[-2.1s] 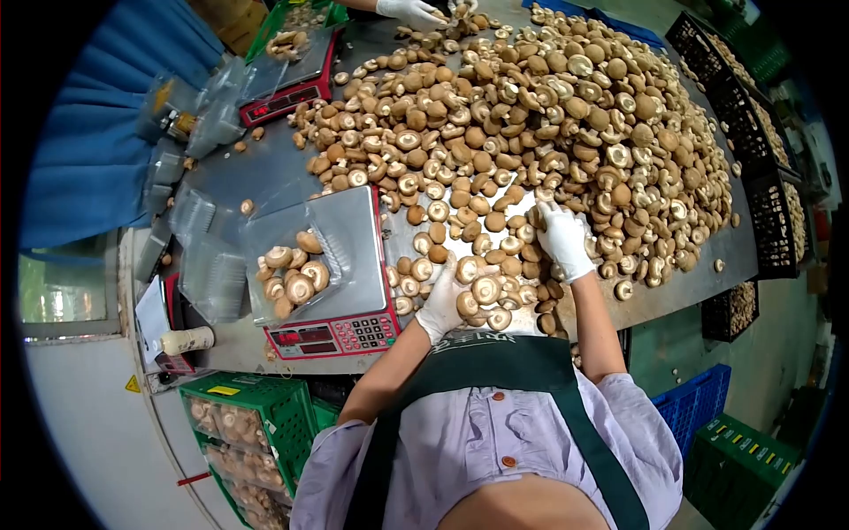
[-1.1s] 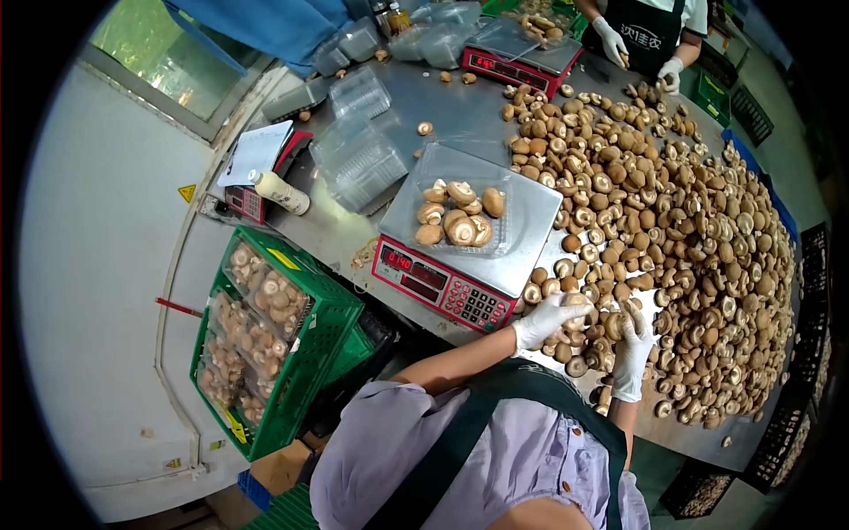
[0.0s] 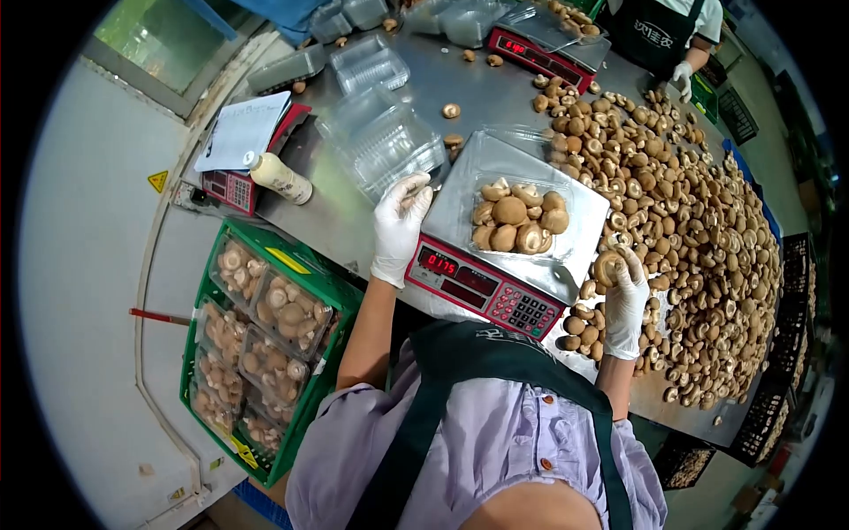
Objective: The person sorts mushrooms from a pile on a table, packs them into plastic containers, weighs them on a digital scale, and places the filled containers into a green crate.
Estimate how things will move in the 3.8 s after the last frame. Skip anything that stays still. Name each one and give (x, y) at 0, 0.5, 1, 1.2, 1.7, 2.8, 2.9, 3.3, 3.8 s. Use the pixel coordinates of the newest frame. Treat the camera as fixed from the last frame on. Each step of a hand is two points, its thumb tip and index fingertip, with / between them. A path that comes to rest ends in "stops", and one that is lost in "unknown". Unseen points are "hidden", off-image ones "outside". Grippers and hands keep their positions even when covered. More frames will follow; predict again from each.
clear plastic clamshell container: (519, 219) (520, 218) (519, 219) (518, 217) (523, 229) (514, 278) (517, 268) (459, 253) (213, 393)
handful of brown mushrooms: (515, 216) (515, 216) (516, 212) (516, 211) (519, 225) (517, 277) (520, 269) (453, 258) (216, 390)
left hand: (429, 192)/(427, 178) (459, 148)/(461, 142) (481, 149)/(486, 141) (481, 227)/(475, 194) (469, 249)/(468, 239) (472, 241)/(463, 210) (490, 259)/(487, 218) (431, 253)/(436, 231) (202, 405)/(198, 396)
right hand: (617, 264)/(617, 248) (624, 241)/(612, 233) (617, 211)/(598, 213) (576, 245)/(573, 242) (565, 273)/(567, 267) (572, 278)/(575, 269) (544, 292)/(553, 275) (495, 311)/(497, 297) (465, 296)/(465, 299)

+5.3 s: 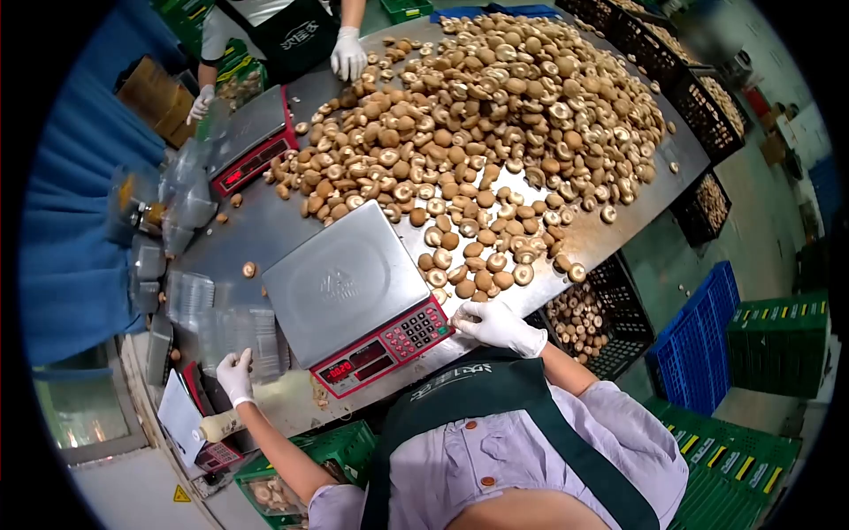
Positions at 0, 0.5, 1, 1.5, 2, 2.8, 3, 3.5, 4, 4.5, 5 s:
clear plastic clamshell container: (247, 344) (244, 340) (243, 339) (237, 344) (240, 346) (334, 288) (350, 276) stops
handful of brown mushrooms: hidden hidden hidden (538, 257) (531, 249) (539, 228) (537, 226) (495, 250) (487, 263) (487, 266) (491, 261)
left hand: (247, 349)/(247, 360) (248, 355)/(245, 353) (252, 355)/(243, 343) (244, 354)/(238, 349) (254, 362)/(248, 361) (366, 326)/(360, 316) (398, 296)/(384, 278) (479, 239)/(505, 240) (464, 251)/(494, 243) (475, 259)/(482, 236) (486, 261)/(496, 238)
right hand: (458, 324)/(459, 321) (469, 316)/(468, 313) (524, 279)/(531, 264) (527, 279)/(529, 248) (522, 275)/(520, 253) (552, 211)/(534, 217) (546, 207)/(527, 212) (509, 253)/(499, 226) (494, 225)/(475, 220) (467, 187)/(467, 172) (499, 243)/(490, 227)

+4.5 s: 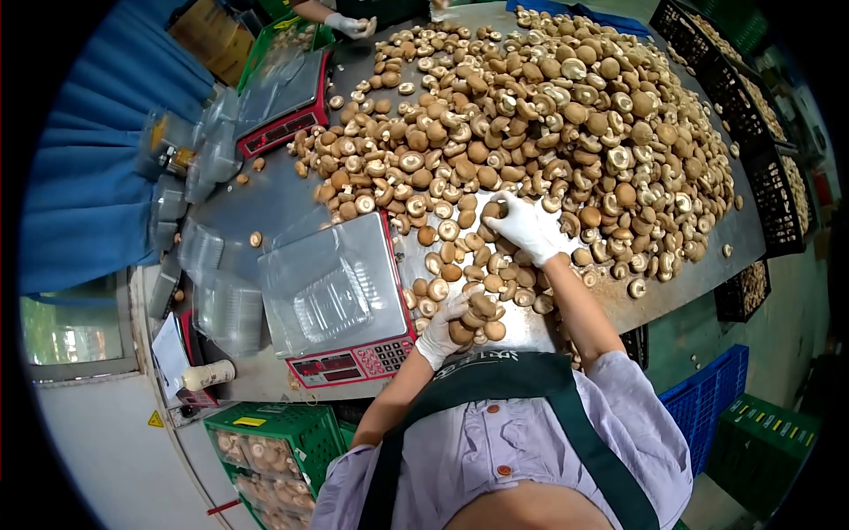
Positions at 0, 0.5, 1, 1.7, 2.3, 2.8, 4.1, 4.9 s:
clear plastic clamshell container: (326, 299) (326, 299) (326, 299) (265, 247) (314, 297) stops
handful of brown mushrooms: (476, 319) (481, 317) (387, 315) (269, 251) (316, 303) stops
batch of small mushrooms: hidden hidden hidden hidden (482, 278) (496, 286) (590, 348) (605, 374)
left hand: (463, 311)/(483, 284) (472, 320)/(498, 290) (376, 323)/(380, 273) (272, 261)/(267, 239) (308, 305)/(299, 286) (472, 336)/(455, 295) (561, 362)/(588, 323) (485, 240)/(466, 216)
right hand: (487, 219)/(493, 201) (494, 304)/(492, 281) (531, 285)/(526, 271) (530, 279)/(526, 270) (524, 282)/(521, 272) (486, 223)/(486, 215) (596, 320)/(601, 305) (636, 298)/(648, 289)

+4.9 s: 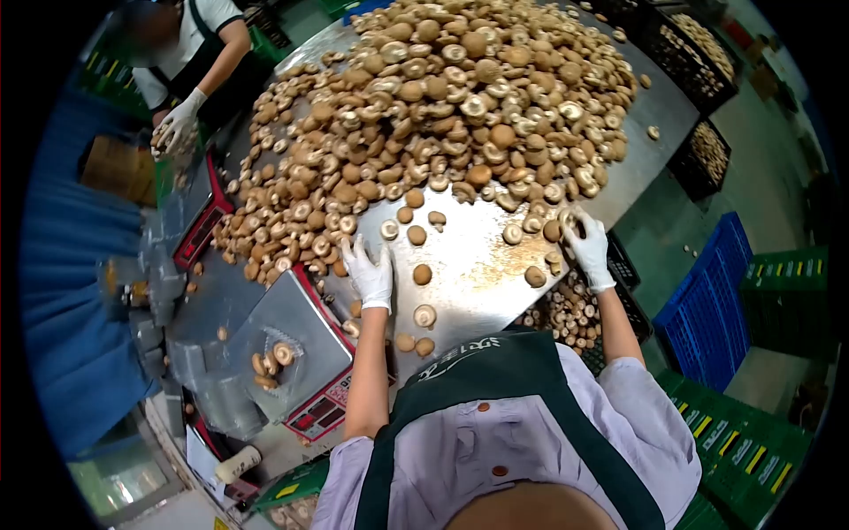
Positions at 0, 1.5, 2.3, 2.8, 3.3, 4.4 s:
left hand: (388, 247)/(362, 235) (380, 281)/(362, 269) (397, 291)/(381, 265) (432, 349)/(383, 308) (428, 290)/(396, 273) (393, 252)/(382, 244)
right hand: (565, 227)/(575, 212) (369, 216)/(368, 205) (405, 246)/(388, 228) (357, 265)/(352, 245) (413, 227)/(407, 214) (438, 263)/(435, 249)

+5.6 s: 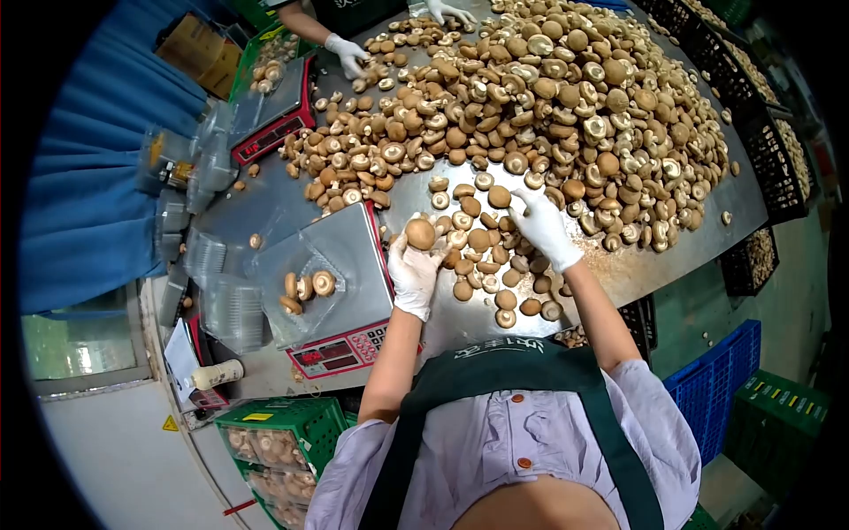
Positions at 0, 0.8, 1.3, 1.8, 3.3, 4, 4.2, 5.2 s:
small handful of brown mushrooms: (423, 235) (340, 282) (305, 294) stops
batch of small mushrooms: hidden hidden hidden (487, 258) (475, 252) (518, 295) (546, 310) (598, 347)
left hand: (398, 233)/(419, 219) (338, 271)/(334, 253) (343, 269)/(331, 255) (481, 289)/(447, 250) (461, 273)/(413, 244) (499, 337)/(486, 278) (527, 337)/(526, 282) (447, 224)/(420, 209)
right hand: (512, 213)/(514, 193) (540, 262)/(539, 250) (505, 232)/(503, 223) (439, 190)/(430, 173) (433, 207)/(433, 193) (506, 274)/(495, 260) (531, 285)/(520, 267) (581, 273)/(591, 245)

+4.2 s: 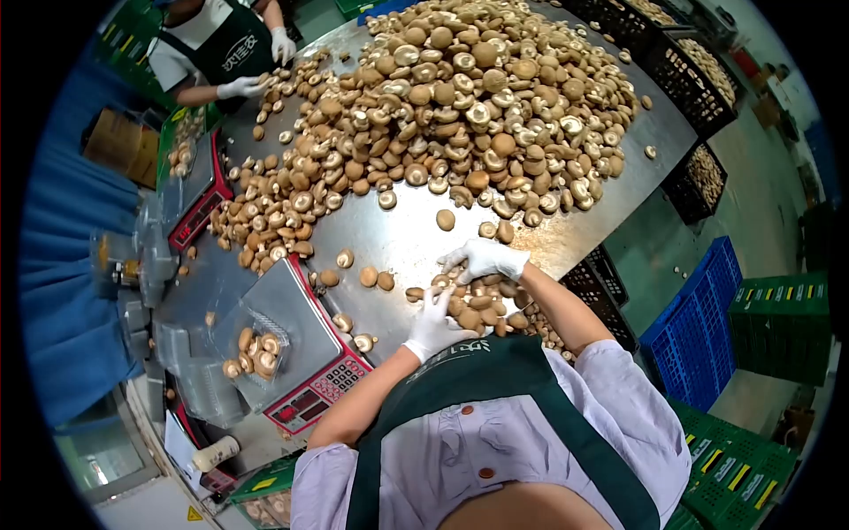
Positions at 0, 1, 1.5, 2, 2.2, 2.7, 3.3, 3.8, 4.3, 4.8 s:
batch of small mushrooms: (483, 303) (549, 322) hidden hidden hidden hidden hidden hidden hidden hidden
few small mushrooms: (370, 277) (387, 275) (418, 277) (483, 276) (523, 288) (558, 331) hidden hidden hidden hidden
heap of brown mushrooms: hidden hidden hidden hidden (501, 140) (501, 140) (490, 113) (461, 51) (436, 72) (403, 91)
left hand: (474, 336)/(454, 284) (366, 254)/(338, 247) (408, 250)/(378, 237) (494, 301)/(481, 272) (529, 310)/(520, 285) (544, 323)/(550, 301) (481, 183)/(477, 148) (520, 106)/(526, 66) (501, 109)/(501, 86) (472, 123)/(468, 102)
right hand: (462, 285)/(447, 272) (507, 258)/(509, 227) (445, 230)/(443, 203) (483, 268)/(480, 253) (522, 285)/(524, 268) (578, 305)/(590, 290) (526, 80)/(536, 71) (499, 5)/(500, 1) (456, 15)/(451, 12) (407, 44)/(401, 39)

